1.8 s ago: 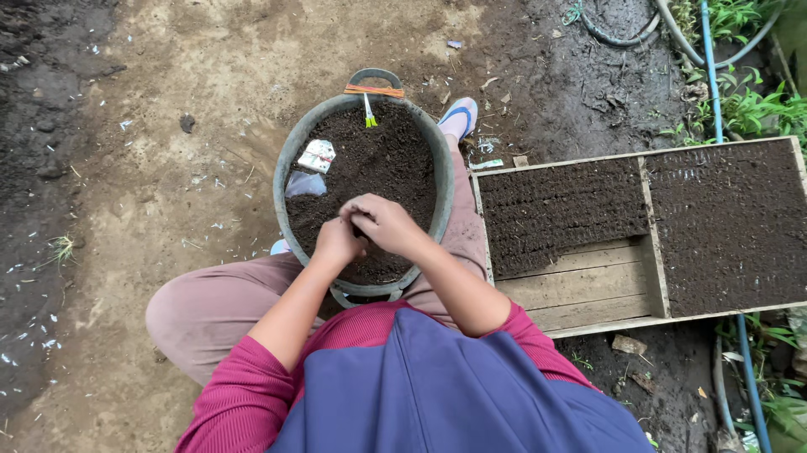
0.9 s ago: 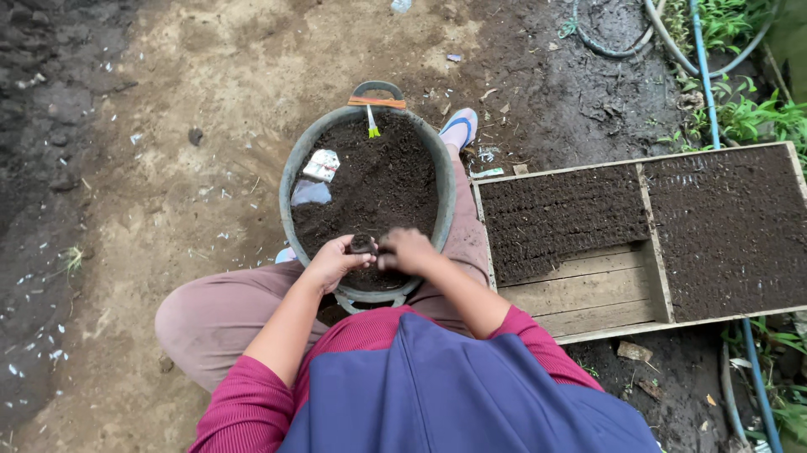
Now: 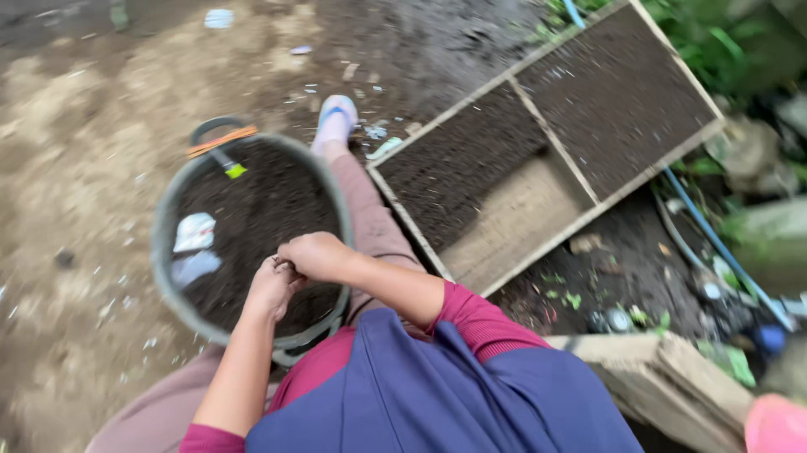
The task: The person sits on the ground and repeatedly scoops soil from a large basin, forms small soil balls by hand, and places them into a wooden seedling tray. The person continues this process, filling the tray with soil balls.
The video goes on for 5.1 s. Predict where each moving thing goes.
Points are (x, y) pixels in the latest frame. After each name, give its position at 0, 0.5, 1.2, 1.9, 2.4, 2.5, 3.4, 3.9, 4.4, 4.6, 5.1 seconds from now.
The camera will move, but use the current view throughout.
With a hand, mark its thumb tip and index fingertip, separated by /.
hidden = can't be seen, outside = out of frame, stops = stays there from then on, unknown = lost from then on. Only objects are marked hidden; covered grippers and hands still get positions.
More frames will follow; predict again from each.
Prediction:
small clear plastic soil bag: hidden hidden hidden (173, 272) (267, 294) (269, 292) (274, 290) (282, 280) (282, 280) (277, 277) (266, 286)
left hand: (297, 266)/(293, 254) (420, 231)/(427, 209) (210, 296)/(204, 286) (156, 278)/(160, 283) (256, 289)/(248, 281) (259, 285)/(252, 280) (261, 291)/(273, 289) (275, 288)/(281, 279) (293, 294)/(282, 293) (292, 292)/(281, 281) (261, 305)/(250, 287)
right hand: (295, 265)/(288, 263) (498, 193)/(498, 190) (477, 194)/(477, 190) (394, 168)/(399, 150) (260, 281)/(262, 283) (262, 282)/(259, 285) (283, 289)/(281, 286) (285, 277)/(291, 275) (257, 232)/(260, 254) (237, 258)/(246, 274) (271, 295)/(260, 276)

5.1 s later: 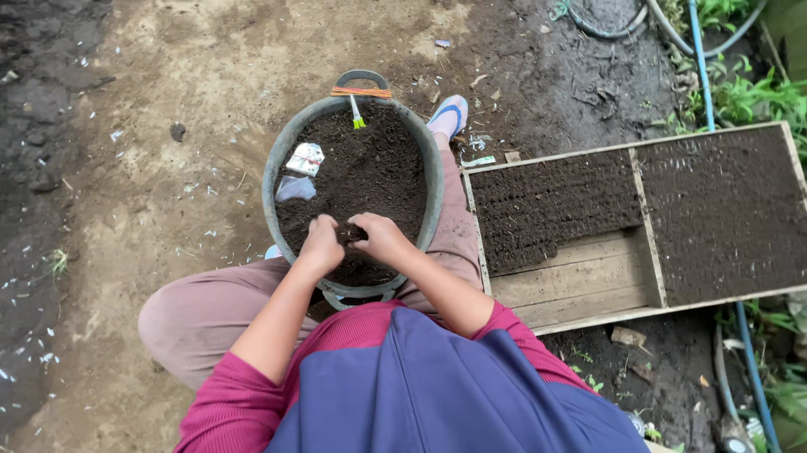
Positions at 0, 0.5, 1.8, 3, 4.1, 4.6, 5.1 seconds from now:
small clear plastic soil bag: (349, 234) (544, 234) hidden hidden hidden hidden hidden
small clear plastic soil bag: hidden hidden (274, 181) (342, 244) (358, 225) (353, 224) (357, 231)
left hand: (336, 249)/(333, 229) (490, 260)/(500, 241) (259, 181)/(254, 185) (325, 253)/(332, 245) (355, 235)/(356, 227) (363, 237)/(353, 229) (356, 243)/(359, 234)
right hand: (351, 244)/(349, 223) (540, 241)/(542, 230) (528, 207)/(539, 196) (358, 241)/(349, 235) (355, 184)/(358, 188) (343, 204)/(336, 198) (358, 241)/(352, 223)

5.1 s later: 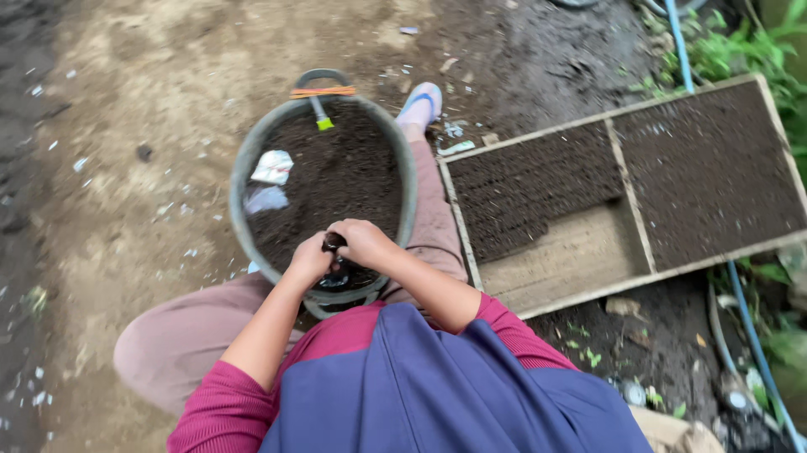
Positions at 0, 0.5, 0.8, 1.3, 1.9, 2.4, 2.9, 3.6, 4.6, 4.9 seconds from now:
small clear plastic soil bag: (334, 242) (554, 226) (558, 229) hidden hidden hidden hidden hidden hidden hidden
small clear plastic soil bag: (334, 278) (334, 278) (334, 278) (336, 265) (339, 250) (323, 247) (328, 237) (322, 233) (552, 220) (569, 222)
left hand: (335, 253)/(338, 244) (499, 257)/(504, 231) (398, 229)/(405, 224) (334, 253)/(328, 251) (332, 244)/(329, 238) (313, 246)/(317, 247) (318, 242)/(321, 234) (335, 247)/(333, 247) (499, 251)/(502, 228) (488, 243)/(497, 231)
right hand: (336, 252)/(328, 234) (561, 227)/(563, 215) (557, 231)/(562, 221) (524, 183)/(536, 171) (335, 238)/(335, 231) (323, 254)/(328, 254) (336, 244)/(342, 238) (302, 209)/(302, 222) (555, 223)/(559, 212) (572, 223)/(576, 217)

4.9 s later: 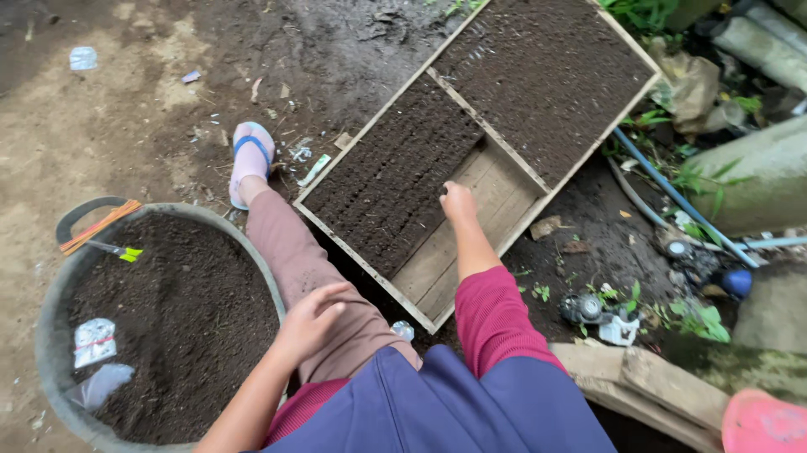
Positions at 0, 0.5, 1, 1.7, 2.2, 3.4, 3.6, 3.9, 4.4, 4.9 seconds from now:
small clear plastic soil bag: hidden hidden (85, 386) (145, 414) (163, 402) (179, 391) (193, 378) (186, 372) (162, 391) (174, 382)
left hand: (342, 306)/(348, 285) (87, 413)/(85, 401) (62, 398)/(60, 406) (105, 420)/(109, 419) (149, 395)/(135, 393) (156, 402)/(159, 386) (185, 392)/(189, 377) (191, 388)/(181, 379) (192, 390)/(189, 380) (182, 400)/(158, 375)
right hand: (444, 196)/(445, 187) (427, 183)/(436, 174) (350, 216)/(356, 192) (174, 417)/(167, 406) (149, 399)/(155, 395) (241, 389)/(237, 366) (174, 360)/(184, 358) (147, 328)/(156, 342) (108, 409)/(102, 414) (179, 393)/(162, 378)

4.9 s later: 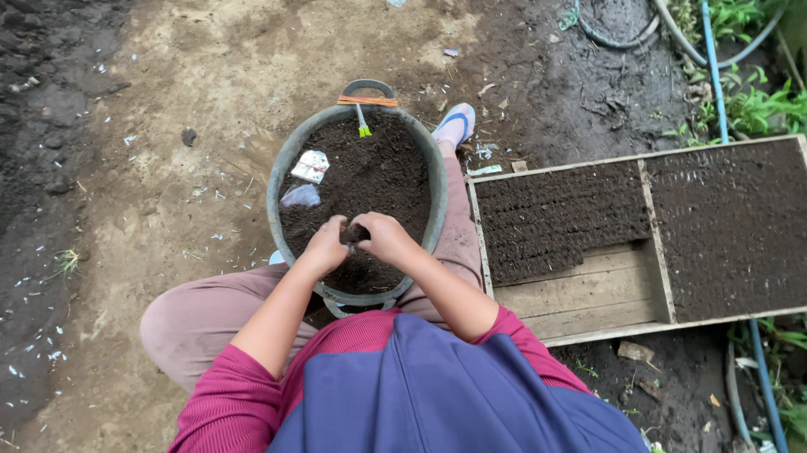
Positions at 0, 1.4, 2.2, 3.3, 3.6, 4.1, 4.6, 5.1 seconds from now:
small clear plastic soil bag: hidden hidden (342, 227) (368, 244) (364, 262) (368, 262) (319, 239) (351, 237)
left hand: (348, 251)/(343, 223) (362, 242)/(358, 228) (340, 225)/(333, 211) (363, 235)/(357, 221) (370, 253)/(368, 247) (365, 265)/(358, 262) (309, 237)/(319, 235) (346, 238)/(351, 234)
right hand: (357, 244)/(354, 226) (583, 250)/(587, 249) (535, 218)/(550, 205) (366, 231)/(365, 227) (375, 268)/(373, 259) (378, 262)/(384, 260) (354, 210)/(342, 196) (361, 213)/(364, 218)

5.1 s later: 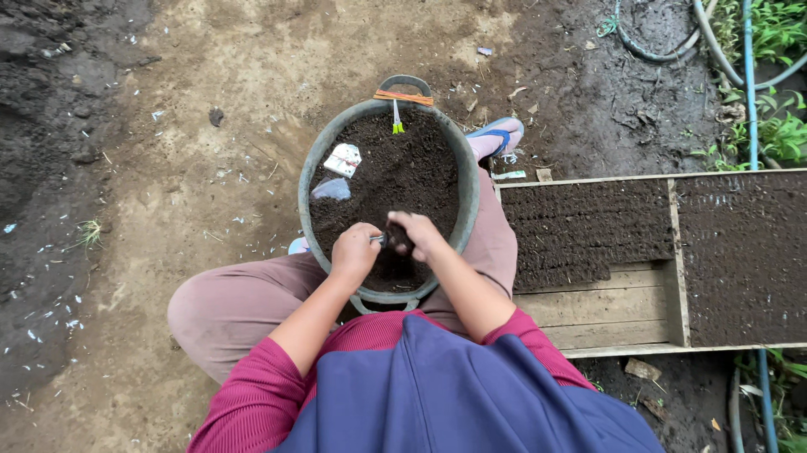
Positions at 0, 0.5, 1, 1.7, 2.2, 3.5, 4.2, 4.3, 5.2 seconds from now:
small clear plastic soil bag: hidden hidden hidden hidden hidden (363, 241) (358, 256) (365, 252) (382, 243)
left hand: (375, 241)/(379, 236) (387, 254)/(380, 244) (377, 246)/(378, 232) (569, 297)/(581, 275) (472, 256)/(482, 246) (361, 236)/(359, 222) (363, 246)/(357, 245) (366, 250)/(362, 250) (373, 244)/(379, 237)
right hand: (389, 215)/(391, 220) (394, 195)/(385, 217) (373, 256)/(374, 230) (626, 283)/(633, 274) (601, 265)/(601, 260) (368, 231)/(368, 229) (371, 259)/(368, 249) (379, 254)/(378, 248) (387, 232)/(390, 233)

